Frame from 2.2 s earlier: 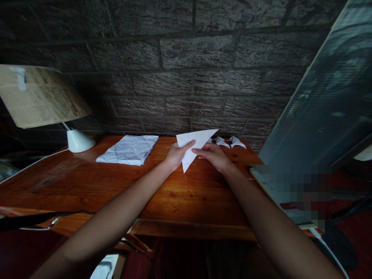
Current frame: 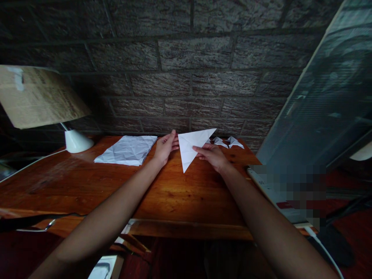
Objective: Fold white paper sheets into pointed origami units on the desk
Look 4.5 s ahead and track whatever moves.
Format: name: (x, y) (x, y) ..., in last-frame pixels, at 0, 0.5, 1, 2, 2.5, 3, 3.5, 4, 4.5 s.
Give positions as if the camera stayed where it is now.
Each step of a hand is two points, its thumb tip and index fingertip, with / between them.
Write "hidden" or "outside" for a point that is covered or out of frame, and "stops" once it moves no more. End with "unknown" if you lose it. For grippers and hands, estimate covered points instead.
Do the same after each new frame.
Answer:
folded white paper triangle: (191, 145) (190, 151) (188, 163) (189, 163) (186, 164) (193, 156) (193, 157) (192, 158) (194, 155)
left hand: (178, 131)/(180, 137) (189, 141)/(188, 142) (191, 150)/(187, 153) (191, 148)/(190, 147) (186, 139)/(180, 148) (193, 150)/(191, 156) (193, 146)/(187, 156) (190, 144)/(190, 150) (192, 147)/(191, 150)
right hand: (192, 148)/(194, 149) (190, 152)/(191, 152) (190, 162)/(190, 162) (190, 157)/(191, 162) (187, 159)/(189, 165) (195, 151)/(195, 156) (194, 151)/(196, 157) (192, 154)/(195, 159) (195, 148)/(195, 151)

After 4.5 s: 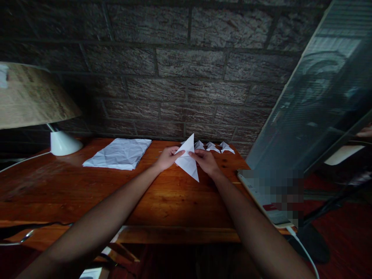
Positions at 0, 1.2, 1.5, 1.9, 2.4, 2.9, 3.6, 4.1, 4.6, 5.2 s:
folded white paper triangle: (188, 159) (188, 157) (190, 157) (189, 156) (190, 149) (184, 151) (177, 160) (177, 161) (179, 158) (186, 147)
left hand: (187, 151)/(185, 154) (187, 151)/(187, 151) (190, 159)/(188, 151) (189, 159)/(188, 150) (184, 151)/(182, 142) (184, 153)/(184, 145) (181, 156)/(182, 146) (183, 158)/(183, 156) (181, 151)/(180, 146) (190, 155)/(189, 148)
right hand: (189, 152)/(189, 155) (193, 147)/(195, 152) (194, 146)/(195, 151) (192, 146)/(194, 149) (197, 144)/(199, 147) (188, 153)/(189, 153) (187, 157)/(187, 157) (186, 160)/(186, 158) (188, 158)/(187, 156) (195, 154)/(194, 153)

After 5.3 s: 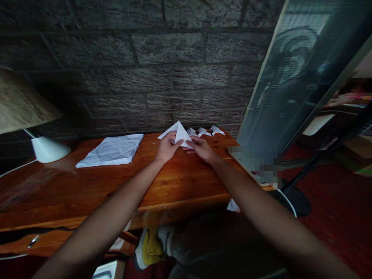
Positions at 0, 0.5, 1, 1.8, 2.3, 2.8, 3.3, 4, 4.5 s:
folded white paper triangle: (178, 133) (191, 135) (189, 142) (194, 143) (190, 143) (190, 142) (192, 142) (191, 148) (197, 142)
left hand: (184, 140)/(181, 136) (198, 145)/(196, 142) (196, 150)/(194, 146) (196, 146)/(193, 150) (198, 148)/(194, 147) (200, 151)/(195, 148) (184, 134)/(174, 122) (195, 142)/(191, 142) (196, 147)/(194, 145)
right hand: (185, 141)/(184, 140) (195, 146)/(193, 144) (194, 151)/(195, 155) (196, 154)/(201, 159) (199, 147)/(197, 150) (199, 149)/(197, 152) (202, 147)/(198, 148) (204, 142)/(213, 131) (210, 135)/(213, 135)

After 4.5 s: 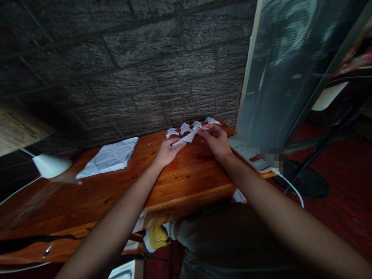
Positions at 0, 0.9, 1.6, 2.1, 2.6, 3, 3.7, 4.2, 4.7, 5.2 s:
folded white paper triangle: (188, 137) (199, 151) (186, 136) (190, 138) (199, 153) (184, 141) (188, 144) (190, 147) (185, 144) (193, 149)
left hand: (187, 142)/(186, 141) (193, 151)/(196, 145) (183, 138)/(184, 139) (187, 145)/(189, 138) (190, 149)/(190, 140) (183, 139)/(181, 137) (186, 144)/(177, 125) (190, 150)/(187, 134) (180, 134)/(181, 139) (187, 140)/(185, 142)
right hand: (198, 128)/(203, 127) (194, 129)/(198, 124) (189, 143)/(189, 140) (192, 141)/(192, 137) (189, 146)/(191, 141) (202, 122)/(199, 130) (194, 131)/(198, 135) (199, 129)/(199, 132) (192, 136)/(194, 130) (190, 139)/(194, 135)

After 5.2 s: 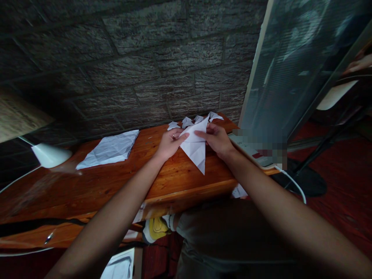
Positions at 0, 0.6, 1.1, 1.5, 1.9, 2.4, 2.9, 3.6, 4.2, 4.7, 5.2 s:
folded white paper triangle: (196, 143) (190, 139) (193, 138) (194, 137) (196, 141) (193, 142) (197, 140) (198, 144) (198, 143) (189, 140) (188, 141)
left hand: (191, 133)/(187, 136) (186, 129)/(183, 130) (188, 130)/(181, 129) (188, 131)/(182, 129) (191, 135)/(188, 131) (190, 135)/(186, 129) (177, 122)/(184, 129) (190, 136)/(187, 130) (194, 139)/(192, 139) (187, 129)/(185, 130) (188, 133)/(187, 133)
right hand: (193, 133)/(197, 129) (189, 133)/(198, 132) (193, 132)/(198, 133) (195, 131)/(197, 132) (194, 129)/(197, 128) (191, 137)/(193, 134) (205, 120)/(198, 130) (192, 133)/(192, 128) (192, 131)/(193, 130) (191, 132)/(190, 135) (190, 132)/(189, 139)

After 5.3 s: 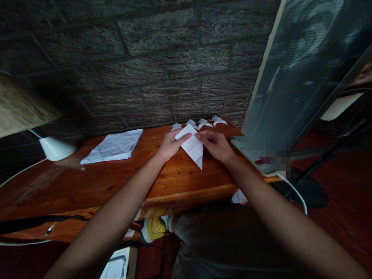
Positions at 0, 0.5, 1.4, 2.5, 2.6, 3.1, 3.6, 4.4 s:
folded white paper triangle: (193, 143) (195, 144) (194, 144) (198, 144) (199, 144) (197, 143) (191, 149) (174, 126)
left hand: (193, 134)/(191, 136) (189, 130)/(189, 138) (188, 130)/(190, 136) (192, 132)/(193, 141) (194, 136)/(196, 140) (191, 133)/(189, 142) (188, 143)/(190, 133) (174, 128)/(174, 125)
right hand: (196, 134)/(194, 138) (198, 133)/(197, 135) (196, 138)/(197, 139) (198, 130)/(196, 137) (199, 130)/(199, 137) (200, 131)/(201, 139) (190, 136)/(191, 142) (178, 122)/(185, 127)

